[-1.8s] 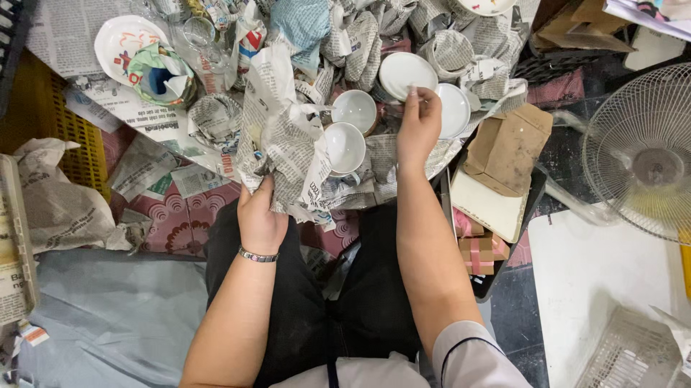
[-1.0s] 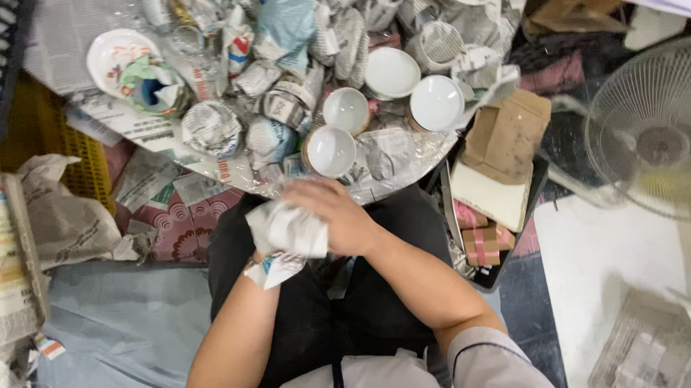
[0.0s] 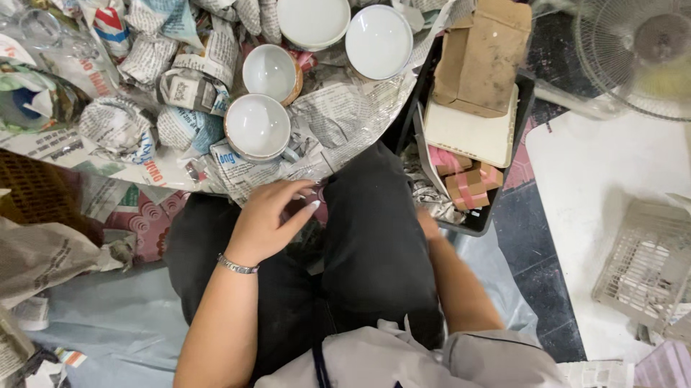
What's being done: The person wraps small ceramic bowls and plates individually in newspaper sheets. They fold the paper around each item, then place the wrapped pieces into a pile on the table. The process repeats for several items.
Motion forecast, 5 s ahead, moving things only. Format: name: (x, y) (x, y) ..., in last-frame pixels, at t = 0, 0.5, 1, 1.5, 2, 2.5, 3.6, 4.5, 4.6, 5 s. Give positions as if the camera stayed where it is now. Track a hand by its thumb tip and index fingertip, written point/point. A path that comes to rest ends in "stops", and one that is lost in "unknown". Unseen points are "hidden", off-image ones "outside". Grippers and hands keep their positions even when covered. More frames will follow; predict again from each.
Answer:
newspaper sheet with red Saigon masthead: (328, 115) (328, 115) (328, 115) (328, 115) (328, 115) (332, 115) (354, 121) (361, 148) (366, 160) (377, 164)
left hand: (313, 206)/(312, 185) (318, 212)/(316, 190) (317, 217)/(317, 191) (309, 216)/(310, 190) (297, 200)/(278, 149) (289, 186)/(261, 139) (283, 179)/(261, 139) (365, 196)/(354, 157) (372, 213)/(369, 174) (342, 224)/(335, 200)
right hand: (397, 213)/(400, 202) (400, 207)/(399, 201) (406, 103)/(413, 91) (327, 152)/(309, 87) (326, 152)/(311, 87) (326, 152)/(324, 94) (359, 154)/(362, 103) (369, 178)/(367, 114) (371, 207)/(374, 121) (441, 166)/(399, 133)

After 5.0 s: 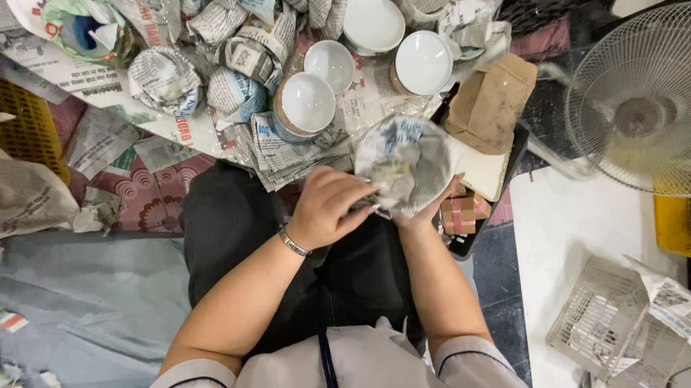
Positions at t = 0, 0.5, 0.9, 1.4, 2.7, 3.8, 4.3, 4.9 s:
newspaper sheet with red Saigon masthead: (404, 165) (394, 168) (388, 180) (372, 191) (480, 198) (380, 269) (376, 226) (381, 227)
amber-brown ceramic bowl: hidden (375, 183) (377, 190) hidden (406, 165) (410, 139) stops
left hand: (373, 210)/(377, 184) (324, 180)/(322, 175) (309, 204)/(289, 208) (343, 205)/(322, 192) (369, 181)/(377, 151) (360, 272)/(371, 256) (377, 266)/(380, 246) (376, 257)/(393, 210)
right hand: (463, 177)/(427, 142) (471, 161)/(426, 123) (445, 154)/(409, 127) (407, 151)/(380, 142) (487, 214)/(476, 196) (421, 213)/(425, 199) (383, 346)/(383, 344) (424, 237)/(442, 192)

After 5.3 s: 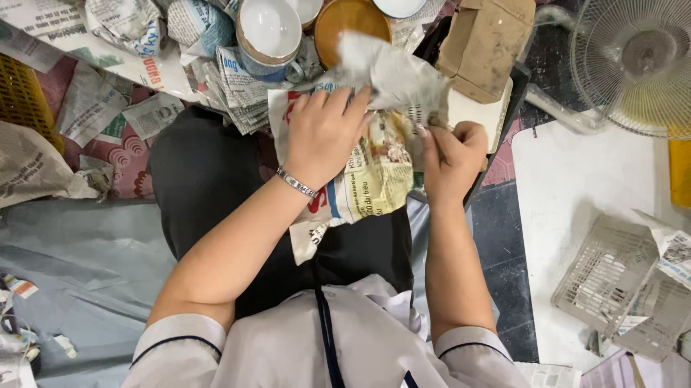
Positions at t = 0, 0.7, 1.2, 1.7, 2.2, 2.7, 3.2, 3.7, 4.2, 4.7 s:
newspaper sheet with red Saigon masthead: (365, 145) (360, 205) (361, 212) (351, 221) (350, 221) (369, 224) (356, 234) (344, 225) (359, 222) (349, 223)
left hand: (362, 124)/(367, 90) (253, 143)/(262, 128) (281, 201)/(286, 177) (309, 190)/(309, 153) (306, 236)/(332, 235) (329, 270)/(337, 233) (298, 250)/(317, 247) (279, 229)/(306, 219) (299, 258)/(311, 248) (312, 279)/(325, 251)
right hand: (424, 134)/(434, 122) (429, 172)/(442, 136) (441, 172)/(444, 174) (426, 227)/(439, 184) (430, 219)/(417, 197) (432, 198)/(457, 188) (422, 214)/(442, 229) (398, 261)/(388, 225) (417, 250)/(400, 224) (416, 211)/(416, 194)

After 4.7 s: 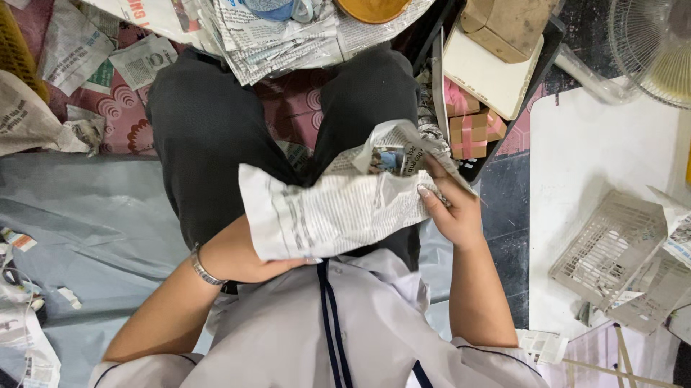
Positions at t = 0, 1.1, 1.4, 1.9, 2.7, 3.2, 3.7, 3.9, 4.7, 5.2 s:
newspaper sheet with red Saigon masthead: (351, 203) (366, 216) (352, 215) (353, 209) (349, 184) (354, 178) (353, 177) (361, 175) (370, 167) (364, 190)
left hand: (309, 262)/(323, 234) (323, 214)/(348, 143) (306, 176)/(293, 190) (270, 249)/(250, 173) (281, 176)/(273, 161) (287, 162)/(269, 143) (369, 251)/(401, 199) (362, 246)/(387, 197) (390, 208)/(389, 168) (313, 151)/(357, 160)
right hand: (423, 193)/(425, 175) (421, 202)/(403, 186) (417, 196)/(413, 189) (426, 186)/(424, 158) (435, 177)/(430, 184) (434, 158)/(451, 146) (426, 162)/(440, 159) (431, 147)/(447, 139) (394, 225)/(397, 200) (410, 225)/(398, 199)

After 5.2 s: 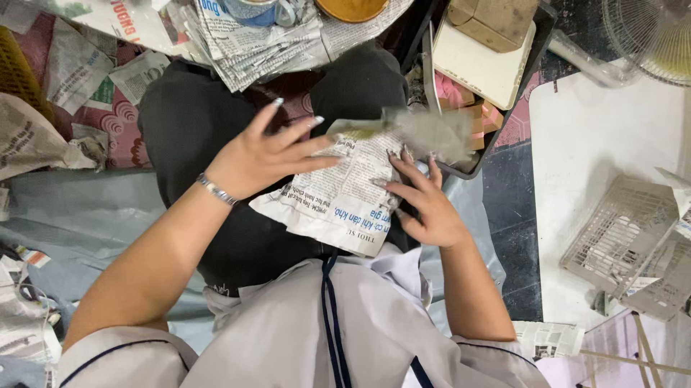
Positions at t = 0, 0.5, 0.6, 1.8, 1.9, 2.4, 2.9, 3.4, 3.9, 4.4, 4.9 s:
newspaper sheet with red Saigon masthead: (356, 183) (364, 191) (363, 190) (354, 144) (358, 147) (362, 149) (361, 149) (352, 153) (360, 157) (357, 191) (350, 162)
left hand: (302, 146)/(344, 150) (321, 193)/(349, 189) (322, 204)/(345, 196) (374, 177)/(354, 124) (369, 179)/(349, 123) (341, 146)/(315, 134) (324, 141)/(321, 150) (323, 145)/(290, 128) (346, 212)/(371, 182) (327, 217)/(361, 218) (320, 173)/(319, 182)
right hand: (404, 215)/(390, 189) (394, 219)/(386, 191) (397, 213)/(386, 191) (412, 137)/(411, 149) (414, 138)/(410, 147) (401, 142)/(409, 137) (404, 143)/(405, 143) (398, 144)/(411, 142) (392, 220)/(402, 195) (406, 203)/(372, 195) (391, 158)/(397, 161)

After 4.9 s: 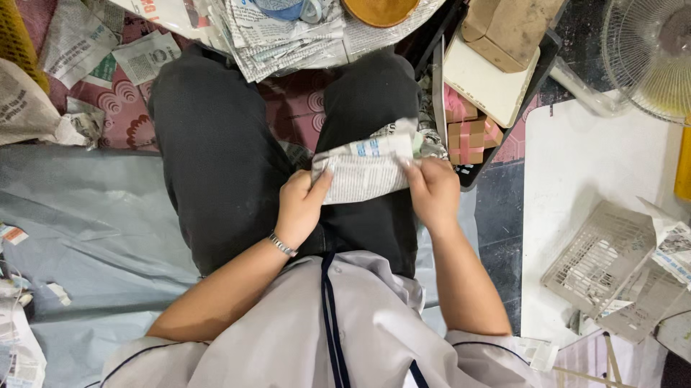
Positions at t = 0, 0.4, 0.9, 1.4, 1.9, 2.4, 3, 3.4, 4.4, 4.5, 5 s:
newspaper sheet with red Saigon masthead: (365, 168) (360, 162) (302, 87) outside outside outside (260, 34) stops
tan cup stacked in blue mug: (280, 9) (280, 9) (280, 9) outside outside outside outside outside stops
small newspaper-wrapped bundle: hidden hidden hidden outside outside outside outside outside outside outside (436, 57)
left hand: (332, 175)/(329, 184) (344, 168)/(321, 175) (276, 130)/(272, 107) (220, 34)/(202, 11) (200, 26)/(188, 6) (240, 39)/(223, 25) (241, 32)/(207, 0) (243, 39)/(211, 3) (329, 150)/(324, 125) (331, 150)/(325, 124) (345, 128)/(333, 69)
right hand: (403, 167)/(408, 170) (393, 147)/(418, 144) (395, 88)/(426, 66) (307, 23)/(334, 5) (306, 30)/(328, 8) (357, 21)/(362, 2) (307, 29)/(310, 13) (310, 22)/outside outside outside (431, 80)/(440, 65)

